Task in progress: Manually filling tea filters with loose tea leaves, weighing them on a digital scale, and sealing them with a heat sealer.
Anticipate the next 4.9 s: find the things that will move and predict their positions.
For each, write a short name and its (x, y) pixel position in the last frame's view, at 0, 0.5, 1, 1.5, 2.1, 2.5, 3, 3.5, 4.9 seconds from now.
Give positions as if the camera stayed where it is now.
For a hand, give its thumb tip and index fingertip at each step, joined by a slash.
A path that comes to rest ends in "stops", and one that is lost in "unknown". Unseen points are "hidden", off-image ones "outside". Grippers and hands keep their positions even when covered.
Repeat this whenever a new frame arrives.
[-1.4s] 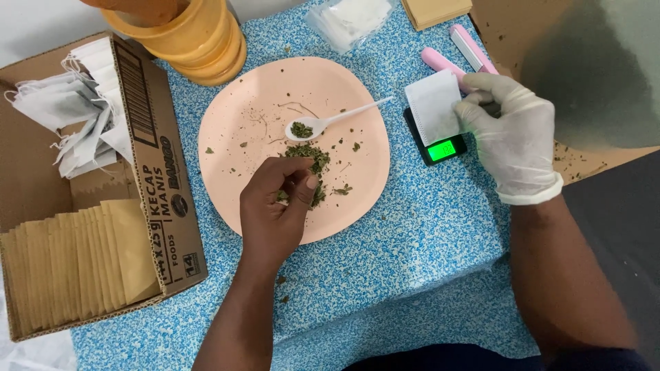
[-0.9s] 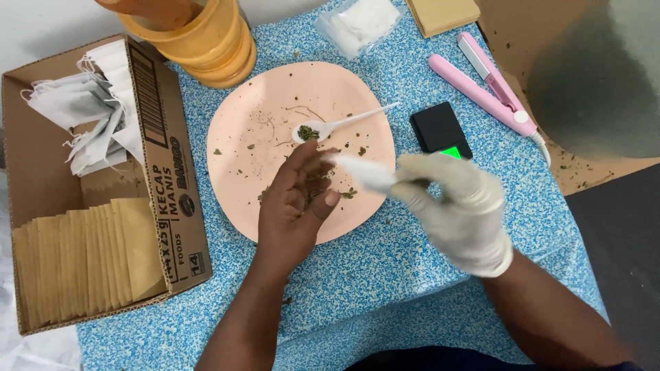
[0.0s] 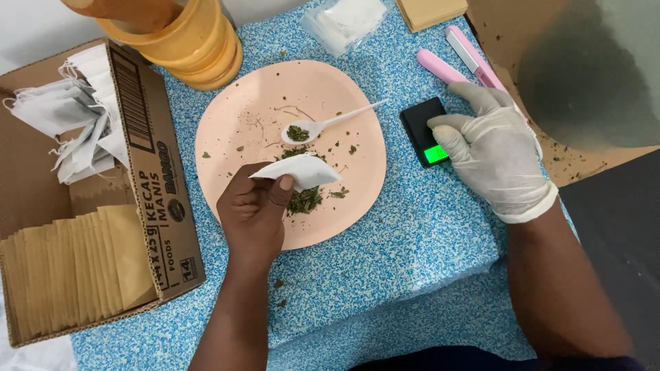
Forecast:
white filled tea filter bag: (299, 171) (298, 170) (298, 170) (297, 169) (298, 168) (299, 169) (328, 180) (351, 157) (426, 109)
left hand: (288, 181)/(280, 167) (287, 179)/(278, 165) (287, 179)/(278, 164) (288, 179)/(279, 165) (288, 178)/(280, 165) (289, 180)/(281, 165) (317, 189)/(312, 171) (317, 188)/(316, 176) (309, 185)/(307, 172)
right hand: (439, 128)/(431, 122) (437, 127)/(431, 123) (435, 129)/(433, 120) (466, 119)/(462, 90) (468, 130)/(461, 99) (454, 137)/(457, 96) (361, 197)/(359, 178) (375, 169)/(377, 161) (452, 118)/(451, 110)

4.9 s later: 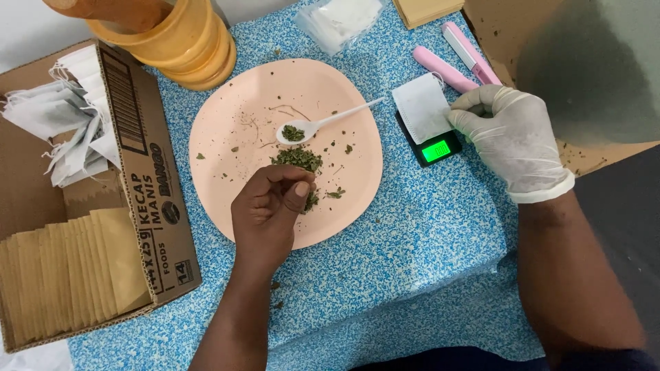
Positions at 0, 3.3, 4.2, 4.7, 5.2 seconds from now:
white filled tea filter bag: (423, 107) (423, 106) (423, 106) (390, 120) (308, 160)
left hand: (304, 186)/(302, 173) (410, 350)/(396, 370) (241, 142)/(228, 137) (299, 161)/(297, 132) (290, 161)/(286, 147)
right hand: (449, 116)/(448, 108) (438, 105)/(450, 84) (442, 110)/(447, 87) (420, 133)/(435, 96) (339, 170)/(342, 125)

